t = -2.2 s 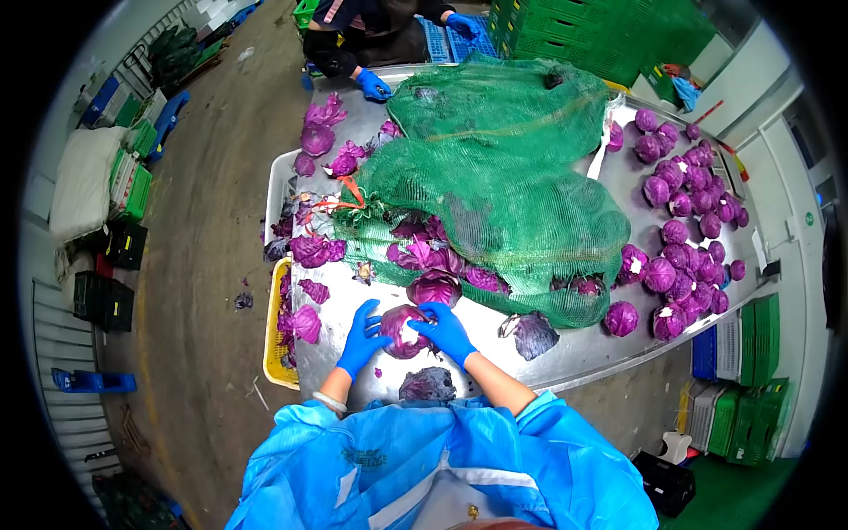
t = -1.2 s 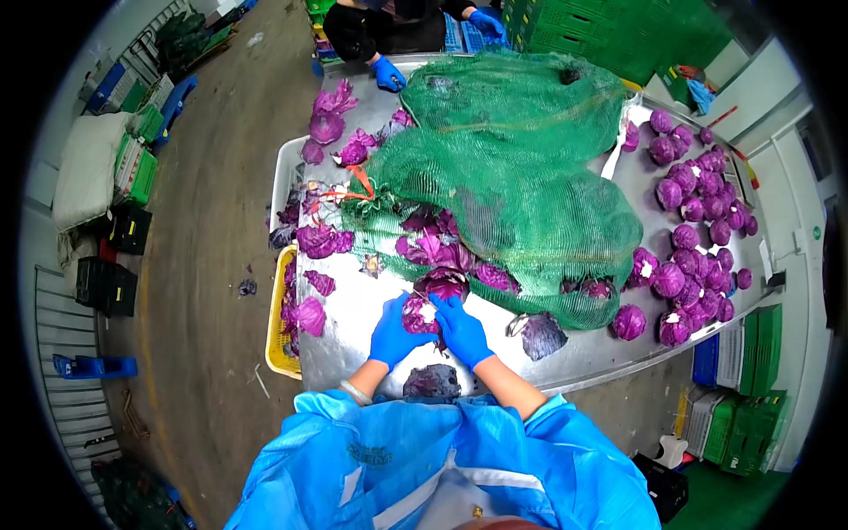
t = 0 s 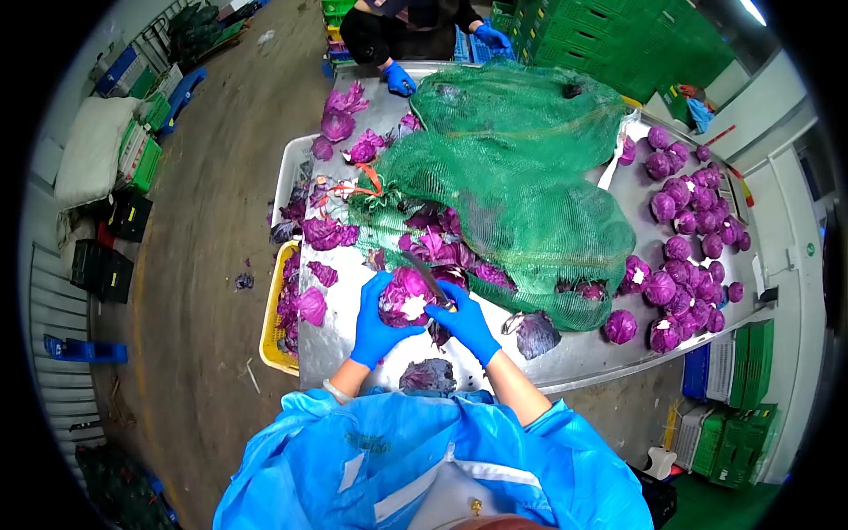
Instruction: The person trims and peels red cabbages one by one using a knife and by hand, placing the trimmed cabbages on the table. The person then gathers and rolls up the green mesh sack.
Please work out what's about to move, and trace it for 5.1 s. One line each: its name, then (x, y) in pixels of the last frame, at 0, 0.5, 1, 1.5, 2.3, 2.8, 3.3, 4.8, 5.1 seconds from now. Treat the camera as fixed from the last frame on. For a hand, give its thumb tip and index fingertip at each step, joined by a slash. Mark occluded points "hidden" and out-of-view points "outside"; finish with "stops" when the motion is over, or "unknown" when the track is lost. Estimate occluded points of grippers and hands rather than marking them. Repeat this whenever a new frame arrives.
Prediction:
red cabbage: (404, 301) (409, 307) (393, 300) (425, 326) (433, 310) (454, 312) (447, 303) (416, 374) (427, 392)
curved knife: (428, 280) (457, 280) (469, 292) (461, 300) (473, 301) (485, 309) (494, 297) (429, 362) (441, 380)
left hand: (424, 327)/(389, 276) (426, 334)/(394, 286) (403, 325)/(377, 274) (429, 335)/(414, 291) (420, 322)/(411, 294) (376, 275)/(371, 262) (442, 325)/(433, 280) (407, 347)/(434, 342) (418, 366)/(434, 362)
right hand: (425, 309)/(440, 282) (443, 313)/(447, 299) (461, 312)/(476, 296) (453, 311)/(451, 320) (453, 315)/(455, 313) (482, 302)/(463, 305) (462, 325)/(471, 287) (428, 383)/(427, 349) (446, 393)/(438, 367)

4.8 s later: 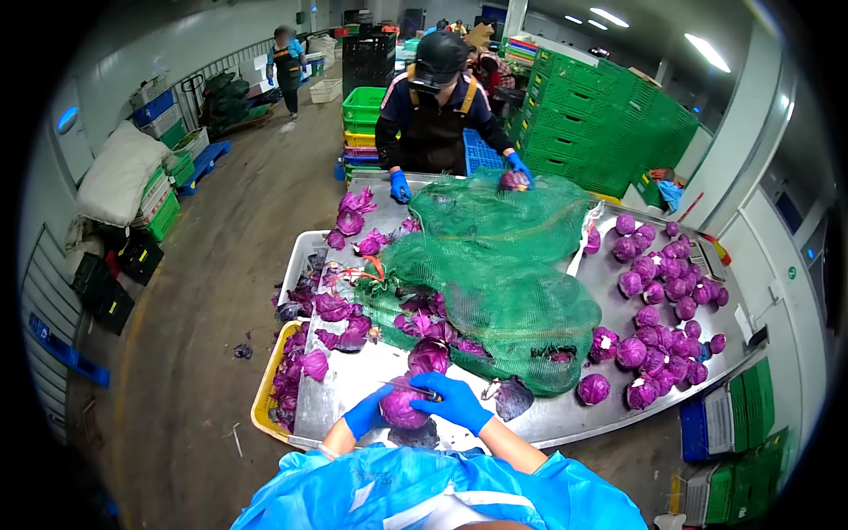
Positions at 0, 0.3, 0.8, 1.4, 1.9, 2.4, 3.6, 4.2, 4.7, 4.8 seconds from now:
red cabbage: (404, 404) (413, 426) (442, 429) (484, 425) (406, 386) (404, 370) (461, 405) (462, 397) (477, 362) (482, 358)
curved knife: (415, 391) (425, 414) (461, 421) (541, 363) (457, 384) (455, 325) (486, 417) (490, 379) (528, 352) (518, 350)
left hand: (398, 381)/(420, 386) (406, 401)/(420, 405) (430, 407)/(438, 413) (473, 412)/(478, 412) (389, 370)/(407, 375) (400, 365)/(390, 353) (451, 404)/(449, 390) (392, 359)/(385, 351) (474, 372)/(461, 338) (479, 369)/(464, 335)
right hand: (413, 407)/(414, 382) (428, 425)/(422, 403) (458, 425)/(454, 408) (537, 379)/(535, 380) (457, 396)/(454, 402) (454, 338)/(457, 334) (480, 398)/(468, 402) (482, 395)/(472, 385) (502, 373)/(508, 344) (502, 377)/(510, 342)

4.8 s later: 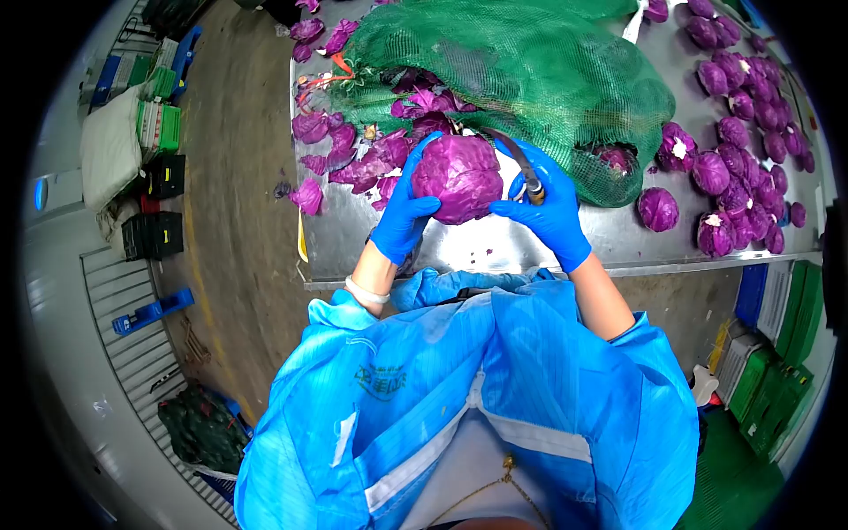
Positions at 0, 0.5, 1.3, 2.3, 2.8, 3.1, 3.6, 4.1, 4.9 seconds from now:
red cabbage: (457, 178) (510, 183) (762, 186) hidden hidden hidden hidden hidden hidden
red cabbage with dark outer leaves: (615, 159) (615, 159) (615, 159) (613, 171) (541, 121) (528, 98) (528, 98) (530, 102) (434, 132)
curved knife: (521, 162) (546, 162) (758, 220) (637, 162) (622, 143) (547, 107) (475, 203) (491, 173) (517, 123)
dark cabbage leaf: (403, 249) (403, 249) (403, 249) (403, 249) (403, 249) (403, 249) (303, 213) hidden hidden
left hand: (442, 205)/(435, 138) (481, 177)/(485, 147) (366, 186)/(360, 171) (624, 178)/(606, 145) (512, 120)/(499, 103) (485, 178)/(476, 147) (346, 222)/(331, 200) (530, 102)/(504, 55) (419, 134)/(392, 99)
right hand: (492, 209)/(507, 146) (523, 209)/(531, 156) (768, 205)/(762, 192) (639, 189)/(641, 164) (612, 175)/(611, 140) (549, 135)/(554, 108) (495, 212)/(482, 188) (499, 203)/(486, 187) (521, 145)/(513, 133)

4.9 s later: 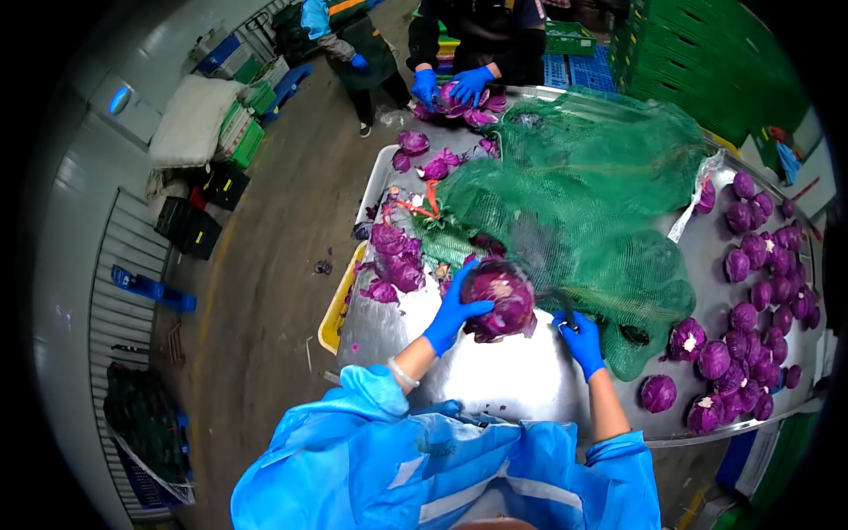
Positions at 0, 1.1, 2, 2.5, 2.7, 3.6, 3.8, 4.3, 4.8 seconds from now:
red cabbage with dark outer leaves: (497, 298) (490, 328) (499, 327) (492, 346) (477, 349) (471, 341) (476, 337) (470, 348) (472, 339)
curved knife: (564, 307) (509, 337) hidden hidden hidden (478, 330) (475, 315) (488, 320) (502, 326)
left hand: (492, 305)/(479, 263) (494, 359)/(482, 308) (505, 355)/(492, 312) (490, 376)/(474, 333) (484, 379)/(461, 339) (476, 353)/(454, 318) (483, 347)/(460, 313) (477, 363)/(458, 320) (481, 339)/(457, 318)
right hand: (561, 327)/(558, 316) (509, 364)/(514, 352) (514, 352)/(520, 352) (523, 368)/(523, 361) (526, 362)/(528, 355) (489, 351)/(486, 333) (492, 331)/(488, 315) (515, 319)/(519, 309) (510, 347)/(513, 331)

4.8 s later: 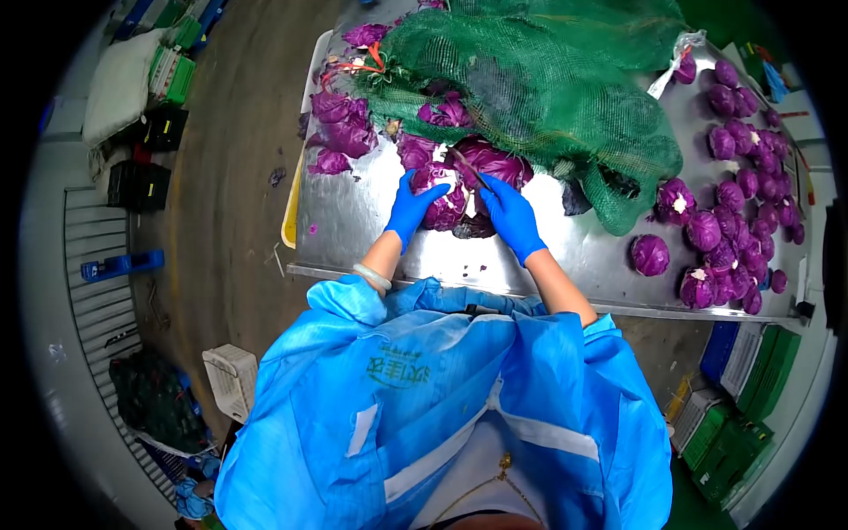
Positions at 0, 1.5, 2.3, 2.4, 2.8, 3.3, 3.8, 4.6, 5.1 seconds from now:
red cabbage with dark outer leaves: (439, 195) (444, 203) (438, 217) (435, 209) (449, 216) (432, 211) (446, 194) (435, 220) (433, 227)
curved knife: (469, 168) (455, 176) (500, 177) (470, 188) (461, 181) (455, 184) (449, 188) (487, 183) (450, 208)
left hand: (447, 186)/(417, 171) (461, 217)/(431, 179) (449, 245)/(413, 186) (450, 232)/(408, 187) (460, 239)/(462, 194) (436, 239)/(414, 178) (464, 214)/(422, 168) (438, 247)/(413, 196) (421, 243)/(427, 198)
right hand: (483, 191)/(483, 174) (469, 206)/(471, 187) (482, 186)/(502, 159) (464, 210)/(484, 187) (474, 207)/(478, 198) (490, 195)/(487, 173) (477, 215)/(466, 189) (471, 184)/(484, 163) (443, 242)/(460, 212)

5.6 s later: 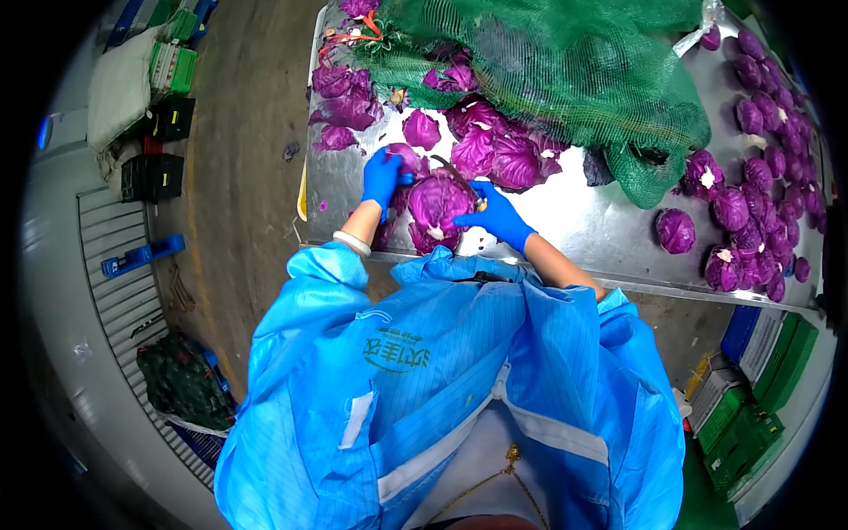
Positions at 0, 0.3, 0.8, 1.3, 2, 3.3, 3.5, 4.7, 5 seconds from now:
red cabbage with dark outer leaves: (440, 204) (440, 210) (461, 194) (450, 175) (454, 173) (484, 164) (459, 155) (483, 158) (481, 149)
curved knife: (460, 180) (472, 180) (459, 159) (502, 133) (557, 140) (531, 122) (560, 123) (561, 168) (592, 152)
left hand: (404, 157)/(399, 148) (447, 209)/(412, 176) (473, 208)/(438, 122) (393, 151)/(440, 132) (452, 197)/(437, 153) (492, 194)/(461, 136) (465, 189)/(428, 134) (456, 167)/(489, 153) (450, 144)/(507, 142)
right hand: (455, 220)/(467, 184) (470, 229)/(466, 196) (478, 188)/(482, 155) (487, 191)/(488, 136) (538, 166)/(537, 159) (523, 144)/(542, 134) (544, 142)/(560, 125) (525, 171)/(538, 146) (552, 168)/(581, 111)

